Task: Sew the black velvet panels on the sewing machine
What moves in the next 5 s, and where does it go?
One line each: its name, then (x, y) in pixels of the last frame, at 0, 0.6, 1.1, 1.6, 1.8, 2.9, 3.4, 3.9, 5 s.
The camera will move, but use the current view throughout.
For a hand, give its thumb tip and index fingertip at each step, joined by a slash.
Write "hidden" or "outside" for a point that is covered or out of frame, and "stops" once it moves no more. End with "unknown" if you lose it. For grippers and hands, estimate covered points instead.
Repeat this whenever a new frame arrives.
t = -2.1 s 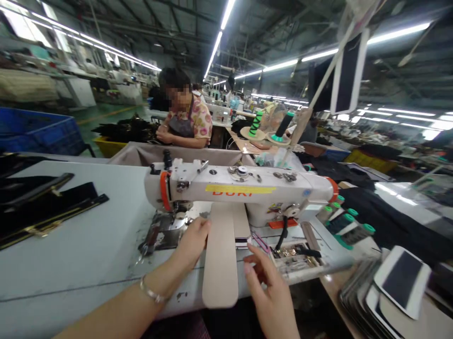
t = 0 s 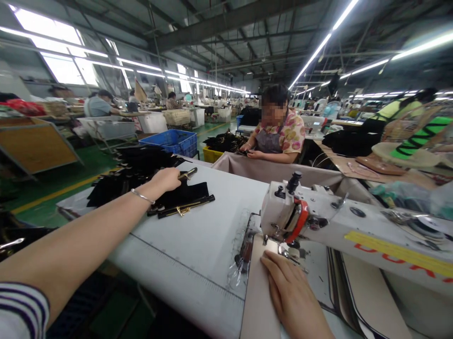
beige rounded base panel: (259, 297) (260, 312) (260, 310) (259, 315) (262, 313) (271, 319) (271, 319) (271, 317) (268, 282)
black velvet zipper panel: (174, 180) (198, 293) (248, 198) (235, 256) (241, 273) (254, 278) (253, 280) (255, 277) (255, 249)
left hand: (181, 177)/(180, 176) (214, 243)/(219, 236) (219, 223)/(228, 216) (246, 228)/(247, 224) (245, 235)/(245, 232) (261, 241)/(261, 242) (261, 240)/(262, 242) (262, 259)/(267, 254) (245, 307)/(266, 312)
right hand: (275, 282)/(263, 262) (277, 277)/(263, 258) (276, 275)/(264, 258) (276, 275)/(265, 255) (274, 275)/(265, 253) (276, 276)/(267, 248) (277, 276)/(269, 247) (276, 273)/(267, 251) (277, 274)/(268, 252)

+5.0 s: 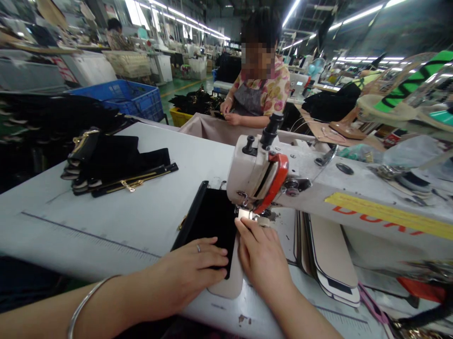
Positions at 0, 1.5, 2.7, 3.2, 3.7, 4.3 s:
beige rounded base panel: (235, 250) (231, 213) (231, 211) (232, 207) hidden hidden
black velvet zipper panel: (209, 229) (218, 185) (217, 180) (215, 177) hidden hidden
left hand: (208, 281)/(230, 282) (228, 208)/(237, 214) (225, 207)/(234, 212) (229, 206)/(235, 207) (227, 204)/(232, 197) (301, 285)/(326, 254)
right hand: (245, 240)/(237, 221) (245, 238)/(238, 218) (245, 240)/(237, 217) (250, 248)/(240, 232) (322, 263)/(328, 244) (331, 267)/(329, 244)

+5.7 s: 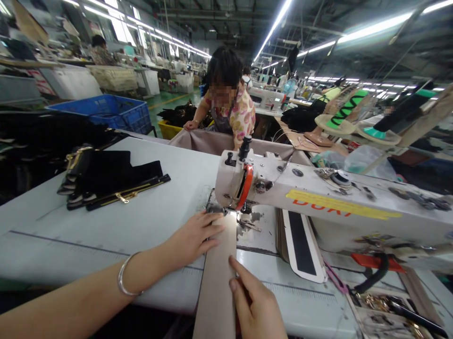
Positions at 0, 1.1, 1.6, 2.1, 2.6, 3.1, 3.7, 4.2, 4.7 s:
beige rounded base panel: (218, 278) (218, 270) (220, 262) (217, 273) (216, 276) (222, 275) (224, 278) (226, 279) (227, 276)
black velvet zipper panel: (105, 170) (105, 170) (99, 168) (152, 191) (166, 246) (185, 273) (190, 270) (195, 269) (196, 264)
left hand: (218, 242)/(226, 229) (203, 214)/(210, 207) (120, 183)/(120, 175) (147, 218)/(151, 218) (190, 204)/(183, 202) (214, 221)/(219, 216) (221, 217)/(222, 218) (220, 215)/(224, 217) (221, 212)/(223, 213)
right hand: (234, 280)/(230, 259) (235, 264)/(229, 247) (235, 240)/(228, 232) (236, 239)/(224, 227) (235, 241)/(225, 226) (234, 241)/(224, 226) (235, 241)/(225, 220) stops

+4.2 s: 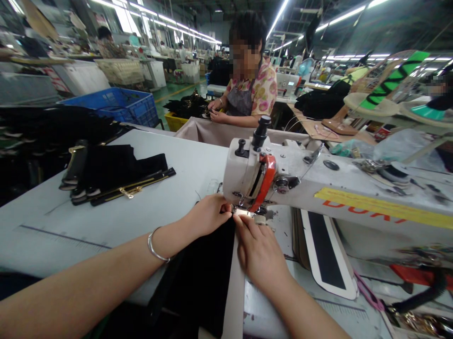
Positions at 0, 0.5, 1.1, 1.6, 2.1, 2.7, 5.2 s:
beige rounded base panel: (236, 284) (237, 281) (236, 280) (236, 265) (235, 242) (231, 219) hidden
black velvet zipper panel: (202, 273) (202, 267) (201, 269) (207, 238) (210, 218) (212, 192) hidden
beige rounded base panel: (326, 250) (326, 250) (326, 250) (326, 250) (326, 250) (326, 250) (229, 279)
left hand: (228, 212)/(232, 214) (229, 208)/(231, 210) (224, 234)/(235, 226) (216, 306)/(234, 283) (213, 268)/(231, 266) (224, 228)/(233, 229) (224, 238)/(235, 232)

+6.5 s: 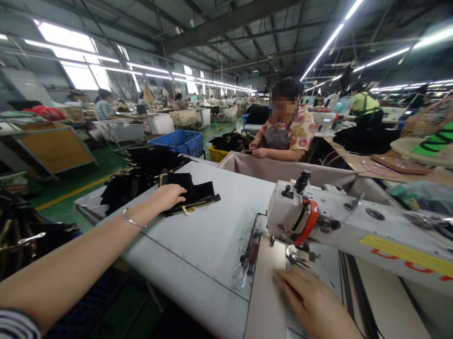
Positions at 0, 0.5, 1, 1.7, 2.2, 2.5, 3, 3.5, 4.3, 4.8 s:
beige rounded base panel: (268, 297) (266, 302) (263, 308) (264, 312) (264, 315) (276, 324) (277, 321) (278, 321) (278, 315) (275, 289)
black velvet zipper panel: (178, 184) (178, 185) (177, 189) (221, 250) (221, 273) (240, 301) (243, 295) (244, 293) (246, 285) (252, 256)
left hand: (185, 196)/(187, 193) (178, 198)/(188, 189) (178, 186)/(184, 178) (219, 282)/(232, 271) (240, 229)/(236, 230) (264, 247)/(264, 247) (267, 242)/(268, 243) (268, 266)/(273, 265) (262, 278)/(273, 271) (254, 308)/(267, 307)
right hand: (285, 286)/(275, 277) (282, 277)/(272, 266) (282, 276)/(272, 265) (284, 274)/(271, 255) (282, 275)/(271, 255) (282, 276)/(273, 252) (282, 276)/(273, 248) (283, 275)/(273, 253) stops

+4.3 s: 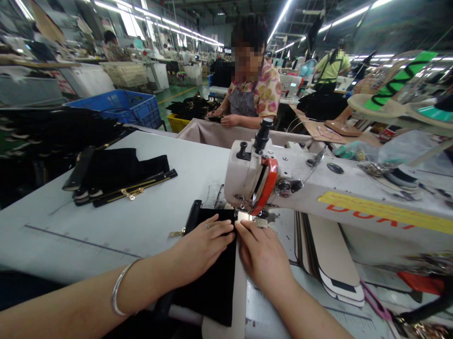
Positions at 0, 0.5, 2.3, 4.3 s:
beige rounded base panel: (239, 281) (236, 259) (231, 221) (225, 180)
black velvet zipper panel: (204, 266) (211, 234) (217, 189) (202, 178)
left hand: (224, 250)/(236, 240) (214, 284)/(227, 278) (230, 220)/(235, 221) (214, 205)/(212, 202)

